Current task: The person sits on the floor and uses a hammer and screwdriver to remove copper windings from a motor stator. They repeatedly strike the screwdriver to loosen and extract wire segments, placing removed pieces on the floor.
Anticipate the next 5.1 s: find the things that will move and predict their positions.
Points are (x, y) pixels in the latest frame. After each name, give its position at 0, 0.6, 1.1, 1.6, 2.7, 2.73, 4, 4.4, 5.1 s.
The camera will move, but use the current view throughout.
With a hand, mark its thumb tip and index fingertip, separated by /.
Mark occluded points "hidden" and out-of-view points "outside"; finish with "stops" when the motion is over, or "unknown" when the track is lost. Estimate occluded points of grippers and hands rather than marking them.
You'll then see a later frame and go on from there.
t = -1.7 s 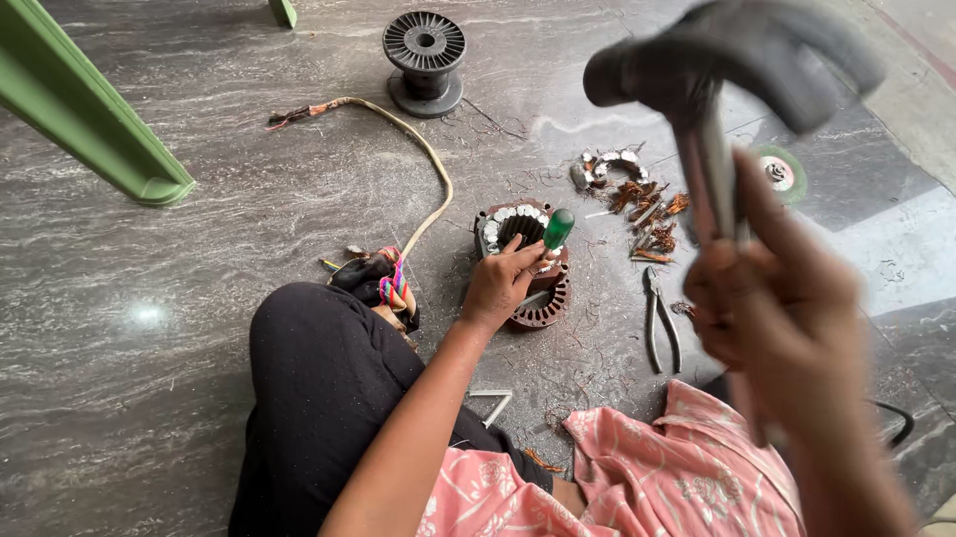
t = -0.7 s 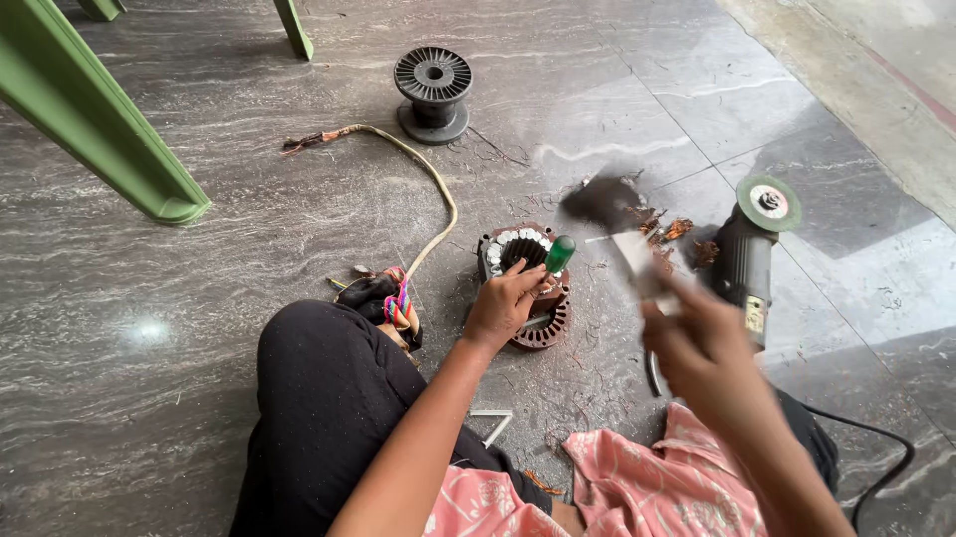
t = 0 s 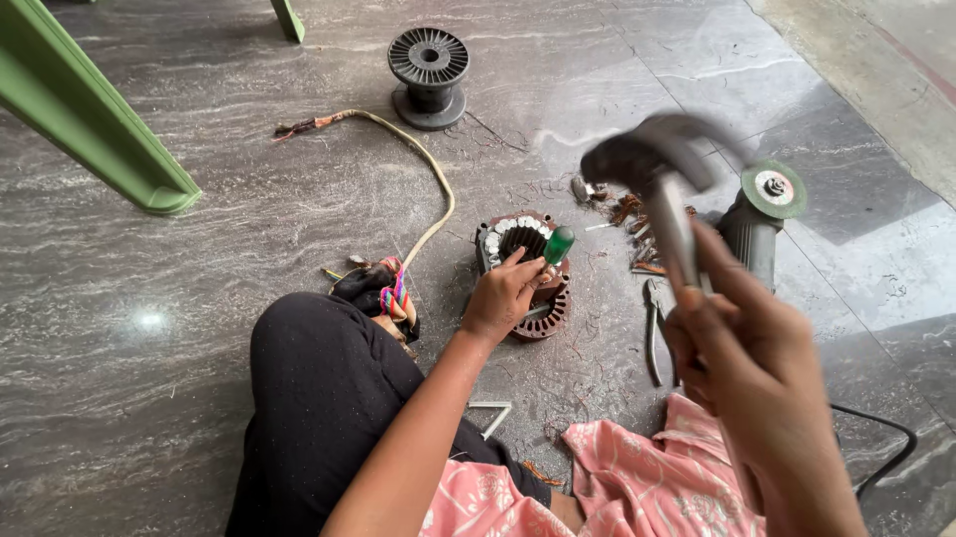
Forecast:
steel claw hammer: (680, 254) (622, 275) (631, 265) (674, 262) (664, 266) (683, 256) (655, 290) (645, 320) (637, 376)
green-handled screwdriver: (553, 254) (554, 255) (555, 258) (557, 256) (554, 263) (554, 263) (554, 263) (554, 263) (497, 206)
left hand: (543, 273)/(546, 261) (542, 273)/(544, 268) (546, 273)/(546, 267) (549, 285)/(544, 265) (532, 293)/(534, 269) (532, 293)/(535, 270) (533, 300)/(536, 275) (541, 304)/(535, 276) (522, 264)/(516, 257)
right hand: (685, 312)/(689, 247) (639, 299)/(640, 247) (636, 300)/(633, 242) (657, 296)/(656, 231) (669, 294)/(669, 240) (681, 293)/(682, 234) (649, 325)/(654, 272) (647, 335)/(629, 321) (616, 384)/(631, 374)

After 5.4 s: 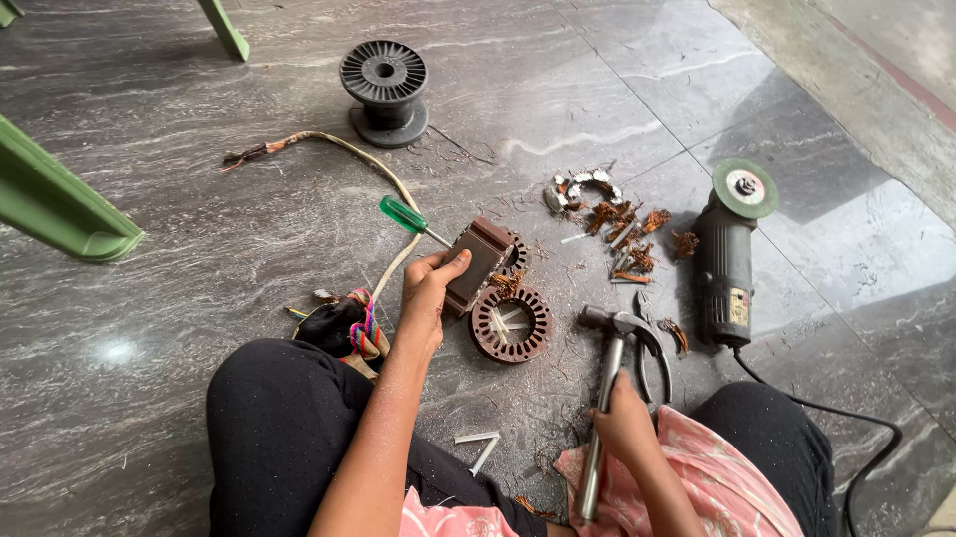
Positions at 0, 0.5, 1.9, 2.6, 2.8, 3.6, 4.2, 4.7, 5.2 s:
steel claw hammer: (608, 385) (603, 407) stops
green-handled screwdriver: (418, 225) (432, 219) (518, 283) (628, 329) (618, 330) (581, 331) (575, 310) (574, 304) (564, 301)
brown motor stator with white insulation: (478, 264) (488, 267) (497, 285) (509, 297) stops
small copper wire bundle: (508, 282) (515, 292) (586, 261) stops
left hand: (467, 254)/(474, 257) (482, 258)/(487, 263) (545, 324)/(521, 311) (532, 347)/(523, 324) (498, 344)/(518, 320) (527, 337)/(536, 318) (518, 324)/(529, 308) (517, 321)/(525, 308) (530, 319)/(536, 302)
right hand: (592, 408)/(617, 379) (517, 299)/(526, 281) (530, 288)/(538, 254) (710, 249)/(657, 268) (615, 248)/(606, 265) (594, 267)/(589, 264) (555, 297)/(561, 264) (561, 296)/(570, 270) (551, 302)/(558, 276)

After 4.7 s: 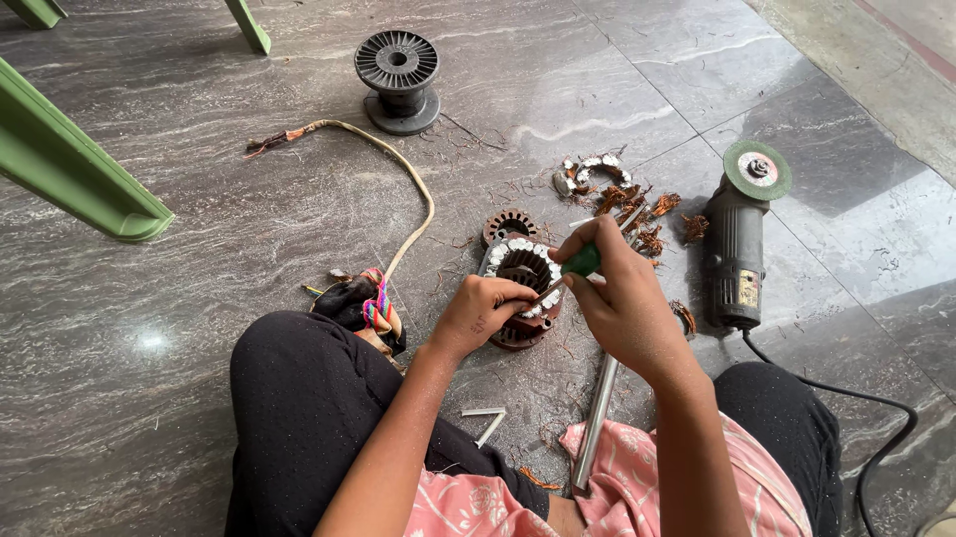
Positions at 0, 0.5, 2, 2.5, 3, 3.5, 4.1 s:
steel claw hammer: (605, 380) (605, 380) (594, 352) (612, 321) (623, 317) (636, 307) (680, 264)
green-handled screwdriver: (571, 270) (563, 272) (527, 242) (516, 233) (517, 233) (543, 238) (555, 250)
brown motor stator with white insulation: (521, 279) (520, 278) (519, 266) stops
left hand: (526, 303)/(535, 291) (538, 300)/(544, 284) (530, 270)/(536, 264) (521, 262)/(528, 256) (523, 261)/(532, 256) (535, 269)/(542, 258) (541, 274)/(549, 263)
right hand: (566, 273)/(575, 247) (556, 279)/(562, 252) (593, 327)/(611, 341) (587, 295)/(592, 298) (600, 293)/(606, 297) (612, 285)/(628, 274) (657, 303)/(668, 229)

